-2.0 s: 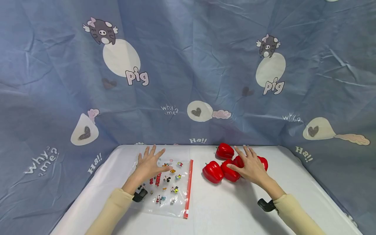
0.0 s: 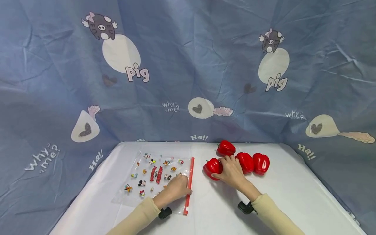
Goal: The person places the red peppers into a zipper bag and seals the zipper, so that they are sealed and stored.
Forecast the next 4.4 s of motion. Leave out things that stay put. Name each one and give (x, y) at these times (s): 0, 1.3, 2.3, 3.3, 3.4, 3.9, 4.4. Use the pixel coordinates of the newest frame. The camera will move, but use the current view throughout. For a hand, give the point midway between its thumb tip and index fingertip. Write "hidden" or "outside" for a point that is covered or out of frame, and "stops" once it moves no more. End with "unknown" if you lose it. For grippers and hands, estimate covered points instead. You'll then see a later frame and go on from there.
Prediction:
red bell pepper: (213, 169) (212, 171) (210, 174) (202, 174) (202, 175) (201, 181) (200, 183)
left hand: (185, 190) (181, 184) (179, 179) (184, 182) stops
right hand: (212, 168) (212, 171) (210, 174) (202, 174) (202, 175) (201, 180) (200, 182)

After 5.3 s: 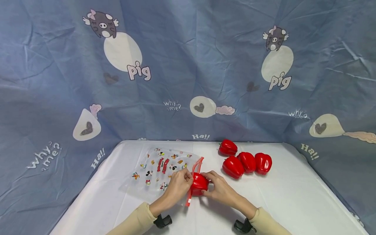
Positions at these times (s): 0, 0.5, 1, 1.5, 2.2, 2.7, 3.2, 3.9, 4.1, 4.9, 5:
red bell pepper: (197, 184) (194, 184) (191, 183) (188, 182) (182, 182) stops
right hand: (197, 182) (196, 181) (192, 180) (190, 181) (186, 183) (185, 183) (186, 182) (198, 179) (202, 177) (220, 169) (223, 168)

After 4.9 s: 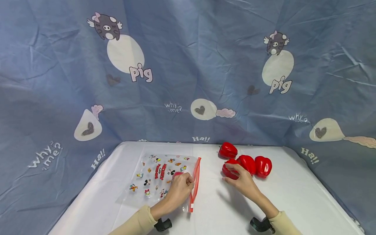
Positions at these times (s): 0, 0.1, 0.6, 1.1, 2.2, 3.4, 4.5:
red bell pepper: (233, 170) (233, 170) (233, 169) (233, 170) (233, 170) (230, 171) (222, 171)
right hand: (220, 172) (223, 171) (229, 166) (233, 165) (234, 168) (231, 170) (223, 171)

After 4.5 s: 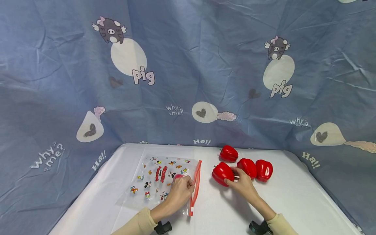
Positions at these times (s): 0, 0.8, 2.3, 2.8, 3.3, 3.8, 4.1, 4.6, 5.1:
red bell pepper: (182, 185) (182, 185) (182, 185) (182, 185) (179, 184) (175, 183) (172, 182) (168, 181) (166, 181)
red bell pepper: (223, 174) (215, 180) (207, 186) (205, 187) (202, 186) (198, 186) (195, 186) (191, 186) (187, 186)
right hand: (224, 174) (216, 179) (206, 186) (206, 185) (204, 185) (200, 186) (197, 186) (193, 187) (190, 189)

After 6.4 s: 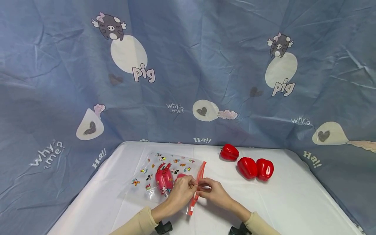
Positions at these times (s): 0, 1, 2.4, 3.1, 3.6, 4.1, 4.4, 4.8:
right hand: (193, 187) (210, 184) (222, 177) (232, 171) (242, 164) (246, 164) stops

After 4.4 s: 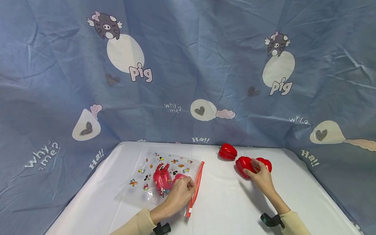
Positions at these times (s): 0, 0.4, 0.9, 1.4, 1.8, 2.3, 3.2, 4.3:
red bell pepper: (246, 167) (246, 166) (248, 166) (249, 164) (249, 164) (244, 165) (233, 166) (223, 172)
right hand: (244, 164) (247, 164) (249, 165) (249, 166) (249, 166) (244, 168) (234, 169) (224, 174)

